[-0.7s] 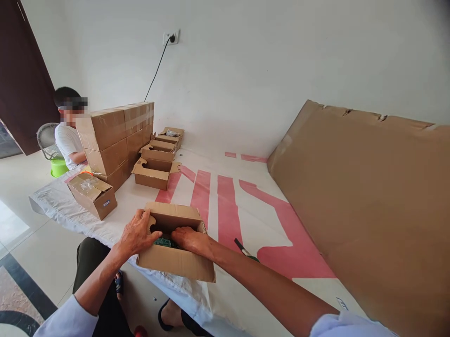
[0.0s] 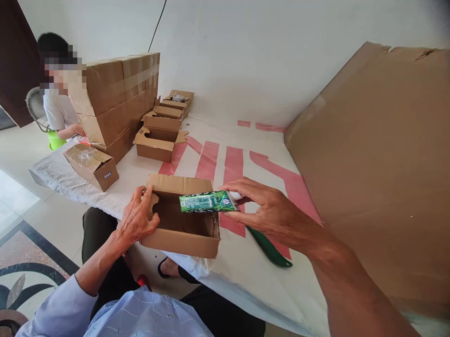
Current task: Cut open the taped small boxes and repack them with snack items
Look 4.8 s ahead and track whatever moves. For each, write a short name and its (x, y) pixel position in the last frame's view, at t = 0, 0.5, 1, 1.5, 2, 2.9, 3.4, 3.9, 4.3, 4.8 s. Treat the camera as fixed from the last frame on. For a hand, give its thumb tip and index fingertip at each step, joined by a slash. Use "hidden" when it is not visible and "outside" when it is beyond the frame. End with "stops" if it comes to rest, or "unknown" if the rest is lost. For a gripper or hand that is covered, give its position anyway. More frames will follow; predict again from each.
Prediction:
small cardboard box: (181, 219) (181, 206) (178, 217) (178, 217) (178, 217) (178, 217) (180, 214) (146, 189) (144, 183) (178, 181)
green tube with white cap: (207, 201) (215, 193) (172, 172) (178, 177) (179, 175) (179, 174) (230, 159) (167, 162) (158, 155) (154, 154)
left hand: (155, 214)/(154, 183) (165, 193)/(168, 177) (181, 177)/(175, 174) (179, 187)/(180, 174) (176, 191)/(179, 170) (169, 191)/(173, 177) (155, 225)/(153, 206) (121, 200)/(120, 203) (122, 204)/(118, 197) (141, 189)/(142, 183)
right hand: (225, 207)/(215, 195) (235, 200)/(222, 186) (170, 190)/(168, 175) (172, 188)/(169, 181) (170, 190)/(171, 180) (174, 187)/(174, 177) (221, 174)/(218, 166) (173, 174)/(169, 166) (158, 159)/(161, 155) unknown

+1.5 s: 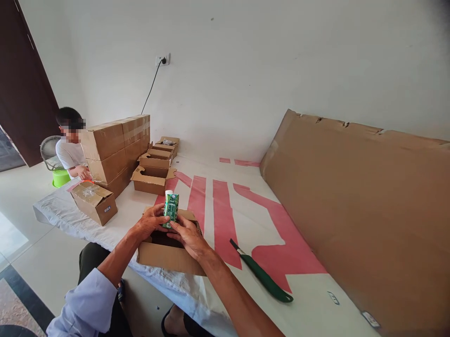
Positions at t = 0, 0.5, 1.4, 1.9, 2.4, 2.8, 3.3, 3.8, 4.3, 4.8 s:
small cardboard box: (171, 245) (171, 245) (171, 245) (172, 240) (145, 220) (142, 215) (171, 213) (175, 215) (178, 216) (167, 200)
green tube with white cap: (171, 209) (172, 207) (172, 207) (208, 194) (164, 197) (156, 190) (152, 189) (152, 189) (152, 189) hidden
small cardboard box: (94, 202) (94, 202) (94, 202) (94, 202) (94, 202) (94, 202) (94, 202) (119, 203) (114, 219) (115, 210)
left hand: (173, 218)/(174, 207) (171, 222)/(173, 203) (165, 223)/(169, 209) (154, 258)/(152, 238) (123, 231)/(122, 235) (123, 235)/(120, 229) (141, 222)/(142, 216) (148, 197)/(146, 191) (121, 228)/(134, 213) (166, 244)/(165, 235)
right hand: (167, 220)/(166, 214) (166, 221)/(167, 212) (169, 219)/(169, 210) (208, 207)/(206, 200) (170, 207)/(166, 200) (156, 193)/(159, 190) unknown

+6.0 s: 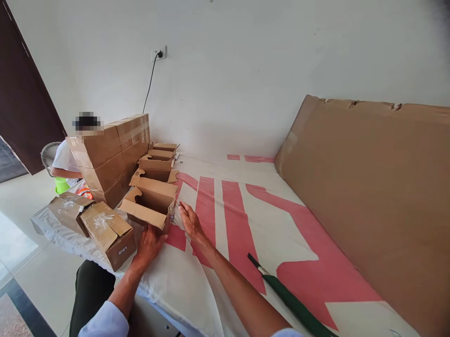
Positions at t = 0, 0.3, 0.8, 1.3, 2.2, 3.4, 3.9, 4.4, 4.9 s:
small cardboard box: (149, 203) (149, 197) (149, 188) (153, 181) (151, 184) stops
green-handled knife: (290, 300) (290, 300) (290, 300) (290, 300) (290, 300) (274, 293) (274, 288) (204, 260) (202, 254)
small cardboard box: (108, 234) (108, 234) (108, 234) (108, 234) (108, 234) (163, 260) (165, 257) (171, 260) (172, 257)
left hand: (163, 235)/(158, 227) (161, 222)/(156, 220) (159, 207)/(151, 206) (162, 198)/(154, 197) (173, 217)/(168, 208) (143, 248)/(143, 233) (137, 246)/(139, 233) (139, 257)/(138, 245) (134, 250)/(138, 246)

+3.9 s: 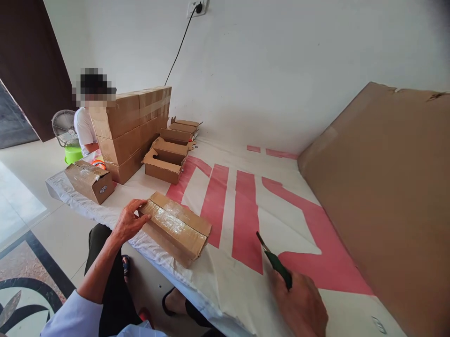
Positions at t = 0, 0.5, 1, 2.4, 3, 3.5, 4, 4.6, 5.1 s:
green-handled knife: (277, 264) (219, 232) (217, 228) (215, 223) (192, 218) (182, 215) (181, 214) (263, 215) (281, 265)
small cardboard box: (174, 227) (180, 231) (181, 229) (183, 233) (183, 235) (183, 236) (182, 233) (182, 229) (185, 229)
left hand: (149, 216)/(151, 204) (152, 225)/(150, 215) (146, 218)/(150, 216) (155, 227)/(162, 217) (152, 229)/(162, 217) (153, 229)/(163, 218) (153, 225)/(160, 215) (153, 224)/(160, 214) (159, 230)/(162, 208)
right hand: (274, 269)/(275, 267) (219, 237)/(215, 235) (216, 234)/(213, 230) (216, 227)/(211, 223) (199, 219)/(194, 219) (188, 215)/(185, 218) (186, 213)/(186, 216) (262, 213)/(260, 218) (280, 269)/(278, 262)

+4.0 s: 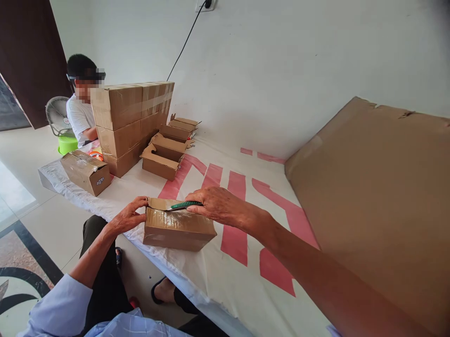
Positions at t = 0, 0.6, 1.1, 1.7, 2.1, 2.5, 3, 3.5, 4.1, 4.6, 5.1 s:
green-handled knife: (183, 205) (255, 209) (263, 256) (281, 274) stops
small cardboard box: (178, 226) (179, 222) (183, 221) (173, 216) (169, 216) (175, 218) (174, 218) (172, 222) (179, 234) stops
red snack packet: hidden hidden (178, 221) (178, 221) (178, 221) (178, 221) (178, 221) (174, 220) (200, 203) (188, 193) (186, 191)
left hand: (150, 217)/(157, 208) (150, 216)/(157, 207) (156, 222)/(159, 201) (147, 229)/(152, 189) (145, 230)/(151, 191) (146, 231)/(152, 191) (146, 231)/(152, 190) (145, 229)/(151, 191) (176, 198)/(179, 188) (178, 180)/(170, 181) (173, 178)/(163, 181)
right hand: (184, 206)/(184, 209) (254, 209)/(251, 214) (263, 260)/(261, 254) (185, 240)/(200, 211) (176, 226)/(174, 228) (210, 225)/(208, 221) (205, 220)/(197, 221) (187, 212)/(188, 218) (184, 169)/(185, 168) (192, 191)/(185, 190) (187, 191)/(184, 188)

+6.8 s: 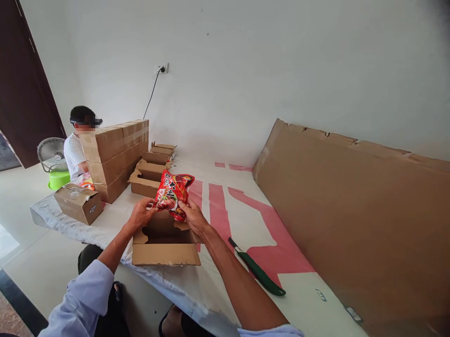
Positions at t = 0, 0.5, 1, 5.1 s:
small cardboard box: (165, 241) (159, 237) (140, 225) (142, 195)
red snack packet: (173, 194) (194, 191) (152, 199) hidden
small cardboard box: (79, 203) (79, 203) (79, 203) (145, 246)
left hand: (158, 209)/(158, 206) (142, 256)/(149, 257) (117, 238)/(125, 244) (127, 225)/(124, 217)
right hand: (177, 202)/(176, 197) (198, 203)/(198, 197) (160, 201)/(157, 200) unknown

